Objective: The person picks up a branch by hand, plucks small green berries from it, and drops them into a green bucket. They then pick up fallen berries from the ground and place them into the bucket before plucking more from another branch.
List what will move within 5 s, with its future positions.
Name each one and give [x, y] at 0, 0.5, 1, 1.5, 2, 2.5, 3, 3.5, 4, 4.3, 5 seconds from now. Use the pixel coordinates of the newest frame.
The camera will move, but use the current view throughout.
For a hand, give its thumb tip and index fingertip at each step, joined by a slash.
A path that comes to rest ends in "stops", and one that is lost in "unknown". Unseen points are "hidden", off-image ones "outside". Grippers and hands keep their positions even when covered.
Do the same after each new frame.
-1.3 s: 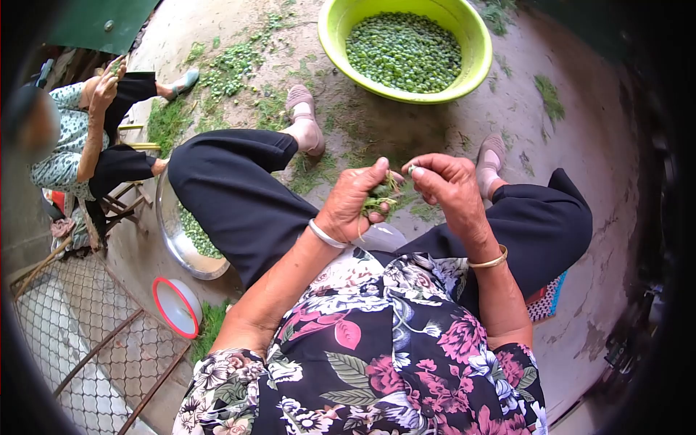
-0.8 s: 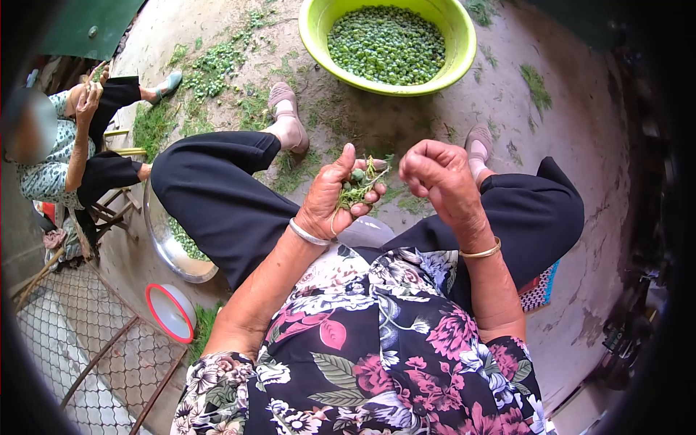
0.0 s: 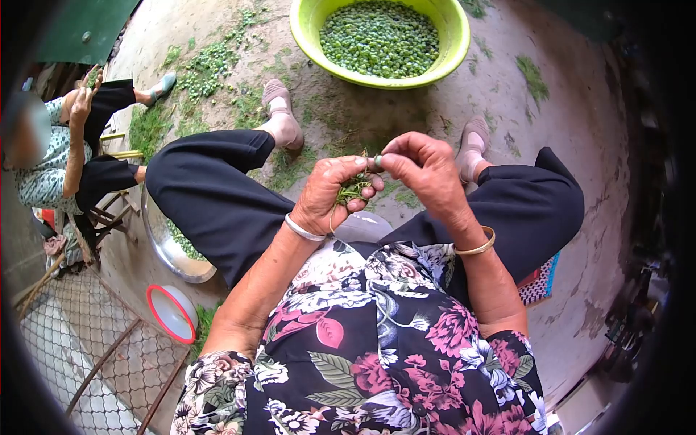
small green leafy berry sprig: [353, 186] [358, 194] [348, 173] [346, 170] [353, 176] [362, 184] [361, 181] [354, 182] [355, 190] [356, 192] [355, 178]
handful of small green berries: hidden hidden [405, 172] [404, 170] [403, 169] [403, 167] [405, 170] [393, 176] [381, 181] [388, 177] [409, 164]
left hand: [357, 153]/[375, 169] [374, 171]/[380, 180] [334, 140]/[368, 146] [334, 139]/[363, 142] [332, 132]/[376, 148] [341, 138]/[386, 154] [330, 132]/[382, 145] [327, 129]/[380, 146] [336, 137]/[388, 153] [335, 135]/[387, 152] [345, 143]/[377, 137]
right hand: [386, 156]/[388, 156] [383, 160]/[382, 164] [396, 148]/[391, 157] [363, 192]/[363, 178] [382, 166]/[379, 163] [378, 166]/[376, 165] [385, 164]/[383, 155] [399, 151]/[395, 151] [366, 182]/[361, 169] [370, 181]/[367, 169] [415, 145]/[396, 148]

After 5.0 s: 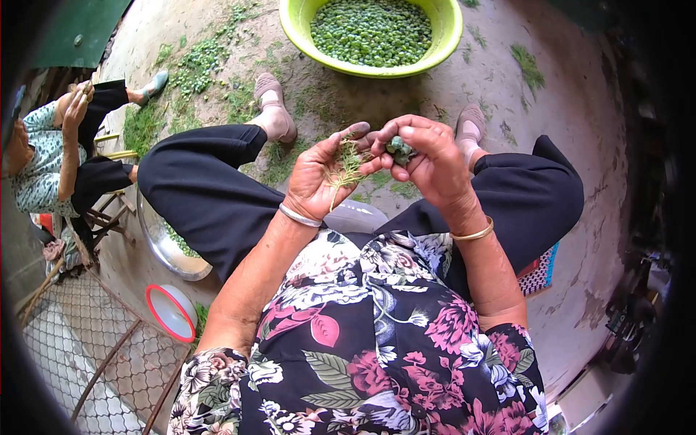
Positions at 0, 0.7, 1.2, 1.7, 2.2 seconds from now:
handful of small green berries: [400, 150] [385, 160] [401, 147] [390, 69] hidden
left hand: [335, 132]/[367, 125] [332, 129]/[375, 132] [353, 149]/[348, 145] [208, 150]/[213, 126] [185, 162]/[188, 158]
right hand: [405, 130]/[386, 134] [371, 162]/[371, 150] [403, 132]/[390, 134] [394, 48]/[386, 51] [378, 31]/[377, 39]

